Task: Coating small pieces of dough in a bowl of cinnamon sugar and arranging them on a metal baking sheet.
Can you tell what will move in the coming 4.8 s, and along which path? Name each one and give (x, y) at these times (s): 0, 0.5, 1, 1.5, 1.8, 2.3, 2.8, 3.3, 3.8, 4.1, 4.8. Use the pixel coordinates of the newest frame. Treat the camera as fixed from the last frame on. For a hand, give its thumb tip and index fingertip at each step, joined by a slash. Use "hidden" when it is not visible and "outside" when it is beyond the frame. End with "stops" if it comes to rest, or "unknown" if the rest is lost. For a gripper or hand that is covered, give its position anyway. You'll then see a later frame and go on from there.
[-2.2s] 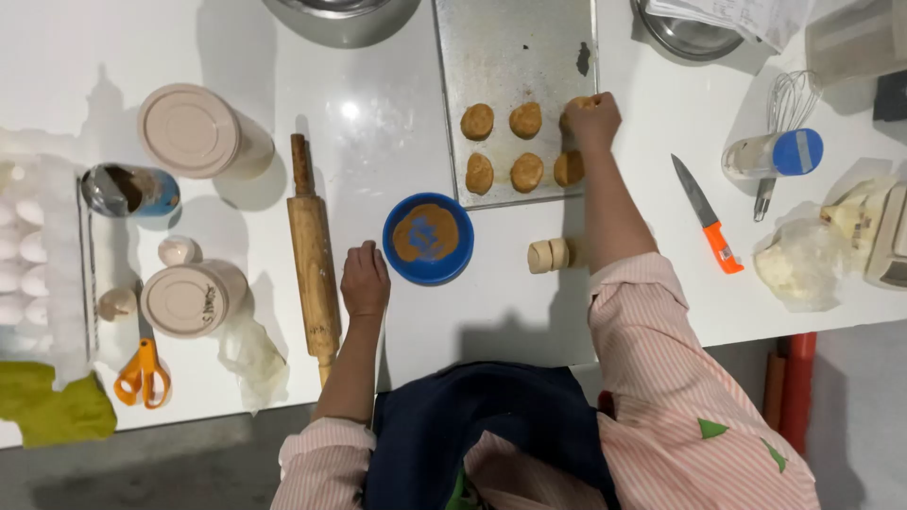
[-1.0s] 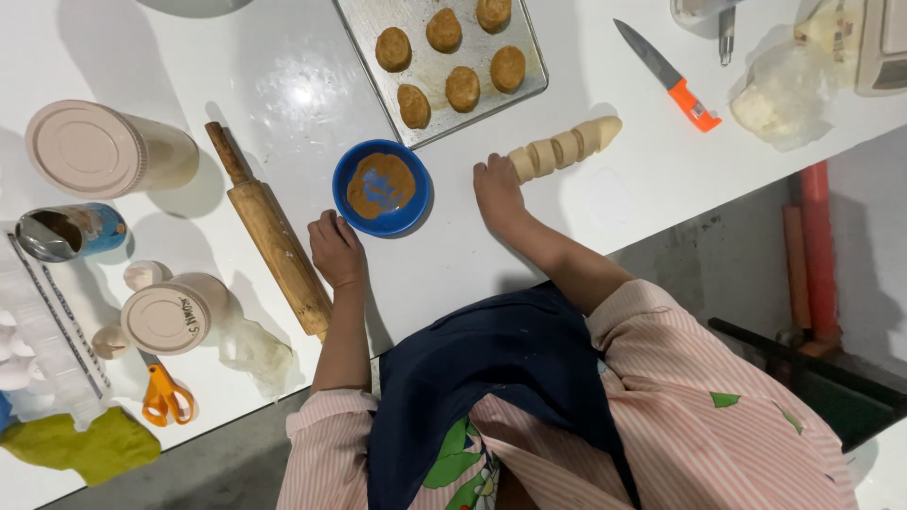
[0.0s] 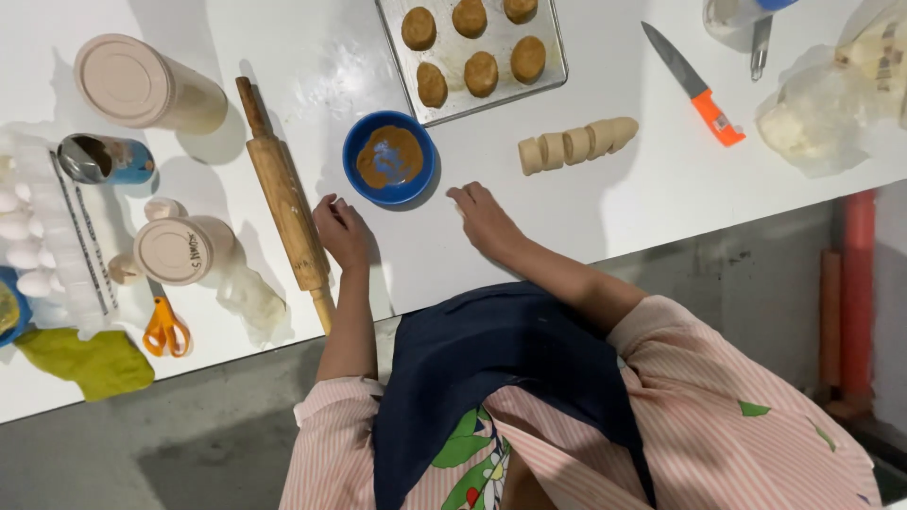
small dough piece: (492, 151) (452, 145) (355, 171) (355, 153) (356, 154) (360, 164) (344, 170) (349, 167) (367, 158) (370, 159) (361, 166)
right hand: (470, 215)/(453, 193) (450, 155)/(451, 143) (366, 165)/(351, 145) (376, 184)/(354, 145) (377, 190)/(366, 149) (379, 164)/(361, 136) (363, 161)/(347, 147) (366, 178)/(352, 153) (389, 153)/(376, 131) (386, 166)/(368, 139) (378, 179)/(358, 143)

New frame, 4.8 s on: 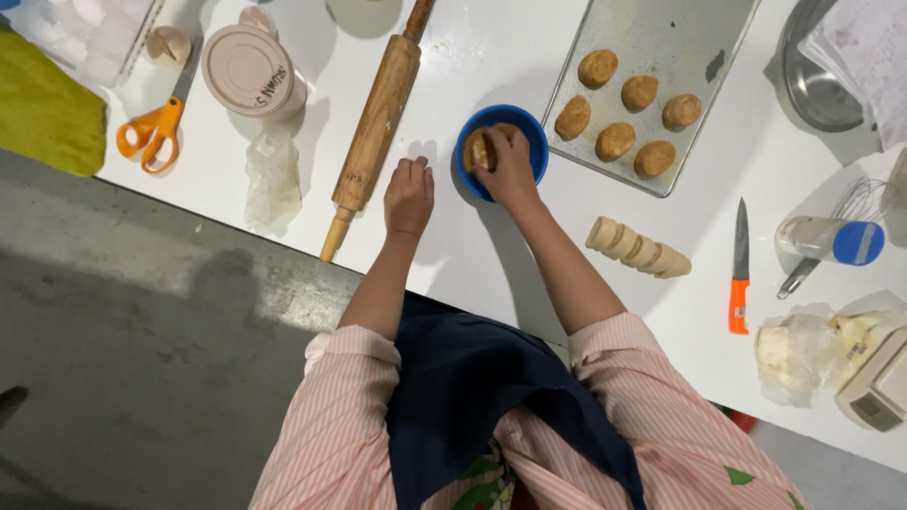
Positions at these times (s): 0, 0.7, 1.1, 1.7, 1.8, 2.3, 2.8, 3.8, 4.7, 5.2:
blue bowl of cinnamon sugar: (502, 152) (500, 164) (509, 185) (515, 198) (513, 193) (508, 193) (507, 193) (511, 196) stops
small dough piece: (482, 150) (481, 153) (482, 187) (483, 195) (487, 183) (491, 193) (492, 194) (499, 186) (493, 211) (509, 207)
left hand: (429, 170)/(424, 162) (454, 166)/(452, 159) (457, 180)/(455, 174) (467, 189)/(465, 185) (465, 189)/(464, 184) (468, 187)/(466, 183) (470, 187)/(467, 183) (472, 190)/(471, 186) stops
right hand: (475, 169)/(486, 130) (474, 162)/(483, 135) (483, 197)/(483, 173) (481, 204)/(484, 190) (482, 199)/(484, 177) (484, 203)/(491, 185) (483, 199)/(495, 182) (504, 194)/(511, 171) (489, 219)/(500, 197) (509, 222)/(516, 194)

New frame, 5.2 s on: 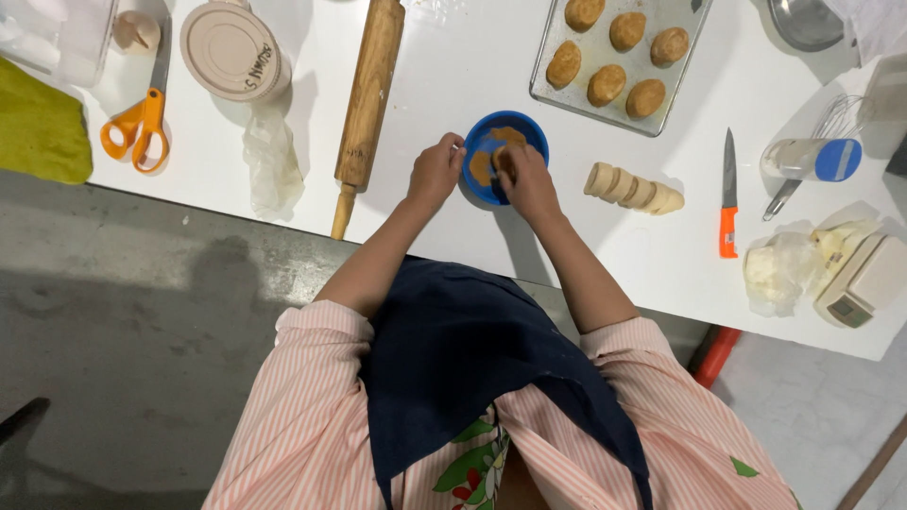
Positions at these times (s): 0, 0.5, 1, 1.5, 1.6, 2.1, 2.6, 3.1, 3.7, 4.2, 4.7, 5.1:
blue bowl of cinnamon sugar: (503, 157) (505, 157) (506, 160) (511, 165) (510, 169) (527, 167) (527, 167) (527, 167) (527, 167) (527, 167) (527, 167) (531, 151)
small dough piece: (502, 162) (485, 169) (500, 159) (496, 163) (497, 167) (539, 165) outside outside hidden hidden hidden hidden
small dough piece: (599, 178) (599, 178) (599, 178) (599, 178) (599, 178) (599, 178) (599, 178) (599, 178) (615, 182) (614, 187) (545, 167) (546, 160)
left hand: (464, 148)/(461, 147) (464, 149)/(461, 148) (466, 151)/(463, 150) (471, 154)/(468, 153) (471, 155)/(468, 154) (462, 138)/(461, 133) (452, 137)/(445, 135) (458, 134)/(451, 131) (465, 135)/(459, 135) (466, 125)/(459, 119) (481, 139)/(477, 134) (494, 154)/(490, 129)
right hand: (503, 179)/(508, 148) (485, 181)/(489, 152) (498, 178)/(512, 138) (492, 180)/(504, 147) (493, 179)/(503, 149) (549, 154)/(539, 150) outside outside (582, 188)/(599, 172) (583, 193)/(595, 181) (522, 173)/(524, 150) (524, 170)/(533, 150)

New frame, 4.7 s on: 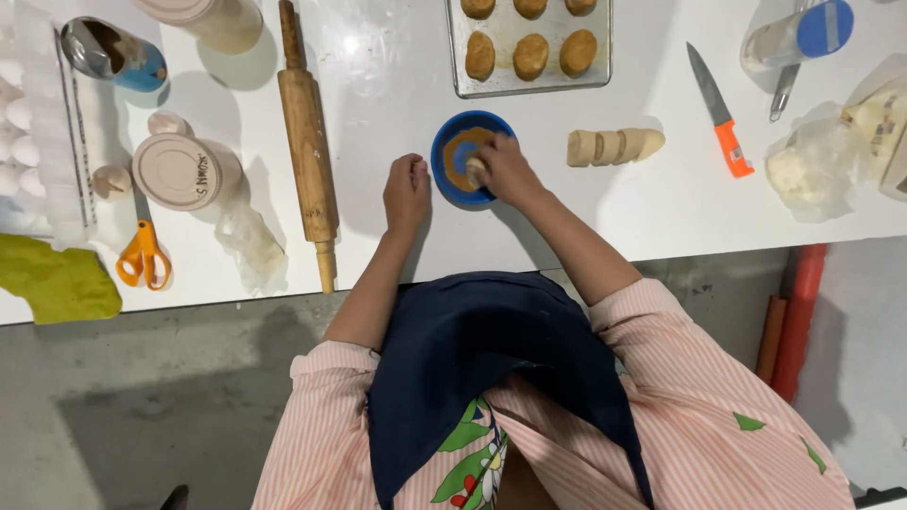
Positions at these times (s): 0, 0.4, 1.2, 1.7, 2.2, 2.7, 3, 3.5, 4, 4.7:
small dough piece: (478, 170) (478, 163) (473, 145) (461, 187) (465, 166) (463, 170) (475, 167) (474, 163) (466, 172) (476, 171)
left hand: (422, 163)/(419, 159) (442, 171)/(432, 149) (442, 175)/(434, 154) (439, 174)/(434, 153) (443, 176)/(438, 154) stops
right hand: (477, 178)/(471, 156) (480, 173)/(481, 152) (476, 154)/(483, 126) (480, 199)/(459, 179) (479, 171)/(478, 145) (474, 175)/(476, 150) (489, 169)/(481, 149) (478, 170)/(484, 140) (471, 186)/(466, 158) (485, 189)/(480, 144)

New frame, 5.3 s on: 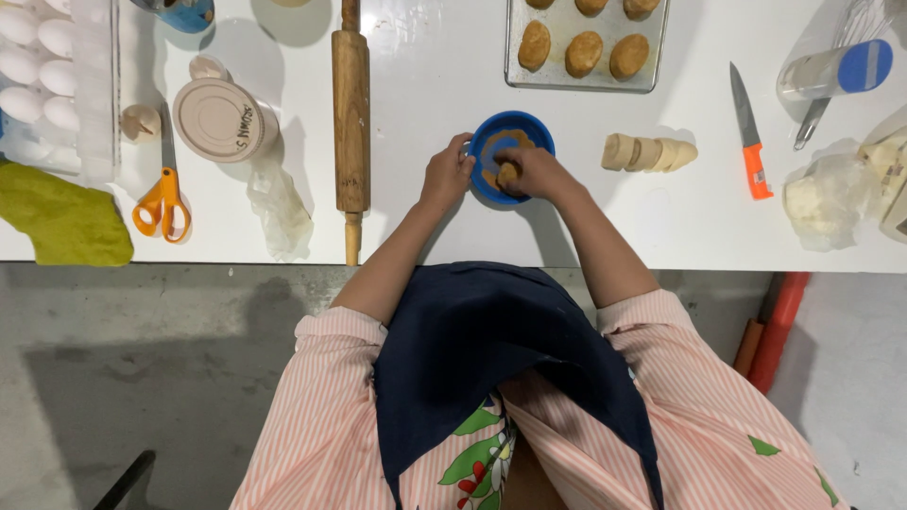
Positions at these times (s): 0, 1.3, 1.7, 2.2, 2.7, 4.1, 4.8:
small dough piece: (507, 174) (489, 167) (495, 175) (493, 172) (504, 162) (491, 157) (523, 125)
left hand: (473, 157)/(472, 136) (474, 159)/(473, 138) (471, 160)/(470, 137) (472, 159)/(472, 137) (472, 155)/(472, 135) (473, 159)/(473, 141) (417, 126)/(412, 121)
right hand: (500, 181)/(498, 144) (488, 184)/(490, 158) (495, 182)/(492, 172) (494, 184)/(491, 164) (505, 161)/(512, 138) (494, 162)/(496, 132) (528, 119)/(526, 111)

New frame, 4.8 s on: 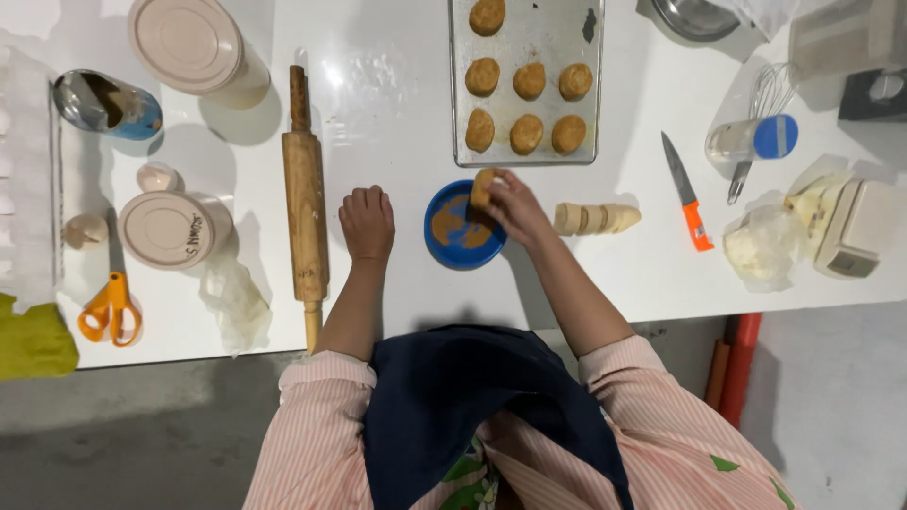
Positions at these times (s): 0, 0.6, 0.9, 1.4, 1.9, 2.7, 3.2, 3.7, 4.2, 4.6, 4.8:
small dough piece: (485, 188) (554, 24) (545, 23) hidden hidden hidden hidden hidden hidden hidden hidden
right hand: (489, 184)/(487, 174) (545, 19)/(564, 12) (556, 31)/(567, 22) (577, 207)/(582, 195) (560, 222)/(571, 206) (555, 219)/(574, 198) (590, 196)/(588, 191) (581, 207)/(578, 205) (577, 196)/(576, 197) (577, 195)/(579, 199) (592, 209)/(578, 199)

